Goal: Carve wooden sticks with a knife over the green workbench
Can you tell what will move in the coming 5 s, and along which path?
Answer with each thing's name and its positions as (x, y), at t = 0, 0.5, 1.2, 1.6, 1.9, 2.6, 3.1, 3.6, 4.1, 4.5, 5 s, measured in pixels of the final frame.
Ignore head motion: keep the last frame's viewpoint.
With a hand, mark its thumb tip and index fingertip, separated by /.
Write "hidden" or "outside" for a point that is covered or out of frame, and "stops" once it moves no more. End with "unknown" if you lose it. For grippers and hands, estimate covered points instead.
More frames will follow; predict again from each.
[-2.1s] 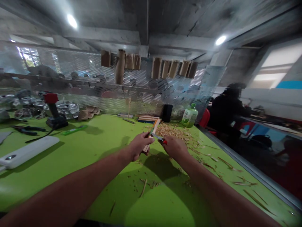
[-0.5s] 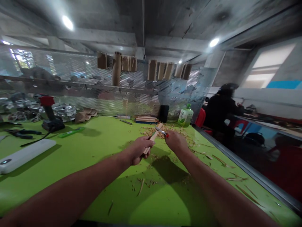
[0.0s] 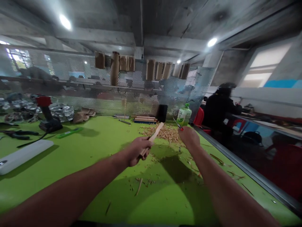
flat wooden stick with orange and green face: (152, 139) (148, 135) (159, 143) (148, 136) (150, 138) (147, 136) (150, 139) (150, 137) (149, 136) (153, 143) (152, 137)
red-handled utility knife: (180, 127) (156, 139) (177, 131) (160, 136) (158, 137) (166, 133) (161, 135) (172, 130) (158, 138) (167, 132) (179, 128)
left hand: (154, 145)/(154, 143) (150, 141)/(149, 141) (157, 149)/(157, 142) (151, 143)/(150, 138) (151, 144)/(152, 142) (148, 140)/(148, 142) (152, 145)/(152, 143) (152, 143)/(152, 140) (151, 142)/(150, 140) (155, 147)/(156, 144) (155, 146)/(155, 138)
right hand: (178, 129)/(179, 133) (158, 139)/(158, 142) (176, 132)/(176, 135) (160, 137)/(162, 139) (160, 138)/(160, 140) (164, 133)/(165, 137) (162, 136)/(162, 138) (170, 131)/(172, 135) (160, 139)/(160, 142) (168, 134)/(167, 136) (178, 130)/(179, 134)

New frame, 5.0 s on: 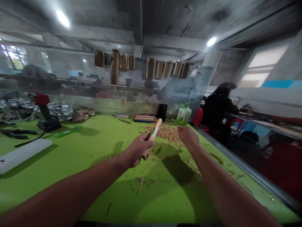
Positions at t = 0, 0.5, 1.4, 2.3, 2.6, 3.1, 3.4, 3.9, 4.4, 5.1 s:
flat wooden stick with orange and green face: (152, 136) (150, 137) (147, 134) (151, 140) (151, 136) (149, 136) (151, 138) (155, 141) (148, 135) (159, 141)
red-handled utility knife: (179, 127) (158, 136) (159, 138) (165, 130) (175, 128) (157, 137) (161, 135) (177, 129) (156, 138) (177, 130)
left hand: (156, 145)/(155, 138) (153, 142)/(153, 141) (149, 137)/(150, 138) (155, 146)/(156, 143) (153, 143)/(154, 138) (151, 140)/(151, 140) (153, 143)/(154, 142) (157, 148)/(157, 142) (150, 140)/(150, 139) (158, 147)/(158, 141)
right hand: (178, 129)/(179, 133) (160, 137)/(160, 139) (159, 137)/(160, 140) (170, 132)/(169, 135) (175, 130)/(176, 133) (159, 138)/(159, 141) (162, 135)/(162, 137) (176, 130)/(176, 134) (158, 138)/(159, 141) (176, 132)/(176, 135)

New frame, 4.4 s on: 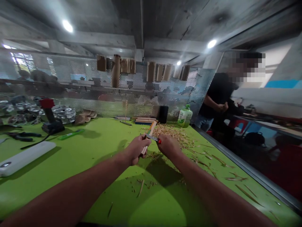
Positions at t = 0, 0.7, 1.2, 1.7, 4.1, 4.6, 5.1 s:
flat wooden stick with orange and green face: (149, 137) (159, 143) (154, 135) (167, 135) hidden hidden (155, 162)
red-handled utility knife: (157, 140) (178, 132) (164, 133) (178, 130) hidden hidden hidden
ornately carved wooden stick: hidden hidden hidden hidden (260, 139) (212, 115) (178, 102)
left hand: (151, 142)/(151, 142) (159, 149)/(159, 143) (153, 149)/(155, 143) (152, 141)/(148, 136) (249, 181)/(230, 180) (214, 148)/(206, 154) (178, 126)/(178, 131)
right hand: (159, 140)/(160, 143) (177, 134)/(177, 137) (158, 133)/(159, 142) (169, 128)/(172, 134) unknown

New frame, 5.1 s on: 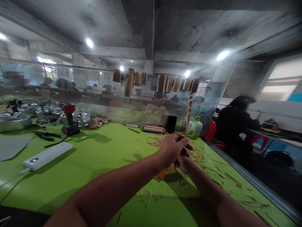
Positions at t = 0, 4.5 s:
flat wooden stick with orange and green face: (163, 173) (164, 162)
right hand: (169, 147)/(169, 148) (164, 151)/(166, 156)

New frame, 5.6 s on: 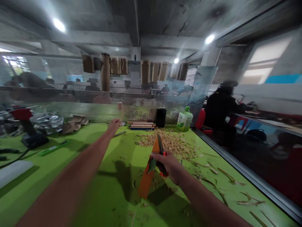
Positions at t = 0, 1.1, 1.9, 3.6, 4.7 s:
flat wooden stick with orange and green face: (150, 167) (143, 147) (155, 152) (145, 151) (145, 150)
red-handled utility knife: (162, 153) (164, 147) (178, 137) (163, 144) (158, 148)
right hand: (151, 154)/(154, 160) (156, 147)/(157, 147) (177, 140)/(174, 138) (164, 147)/(162, 145) (159, 150)/(158, 150)

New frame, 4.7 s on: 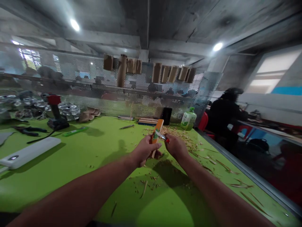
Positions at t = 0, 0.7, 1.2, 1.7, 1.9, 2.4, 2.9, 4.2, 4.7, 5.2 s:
flat wooden stick with orange and green face: (156, 136) (161, 140) (156, 139) (157, 141) (161, 138) (154, 136) (155, 139) (159, 143) (156, 138) (168, 144)
red-handled utility knife: (165, 138) (184, 133) (163, 138) (174, 132) (183, 132) (169, 137) (164, 139) (169, 136) (171, 135) (181, 135)
left hand: (162, 144)/(159, 139) (163, 150)/(165, 140) (160, 146)/(159, 139) (161, 149)/(161, 139) (163, 149)/(163, 139) (157, 143)/(156, 142) (159, 145)/(158, 142) (162, 150)/(162, 143) (159, 145)/(158, 139) (168, 153)/(168, 144)
right hand: (166, 140)/(165, 140) (183, 135)/(181, 135) (166, 139)/(165, 141) (178, 135)/(176, 136) (183, 135)/(181, 137) (168, 138)/(165, 136) (167, 141)/(164, 142) (171, 138)/(169, 137) (171, 137)/(169, 135) (180, 137)/(178, 137)

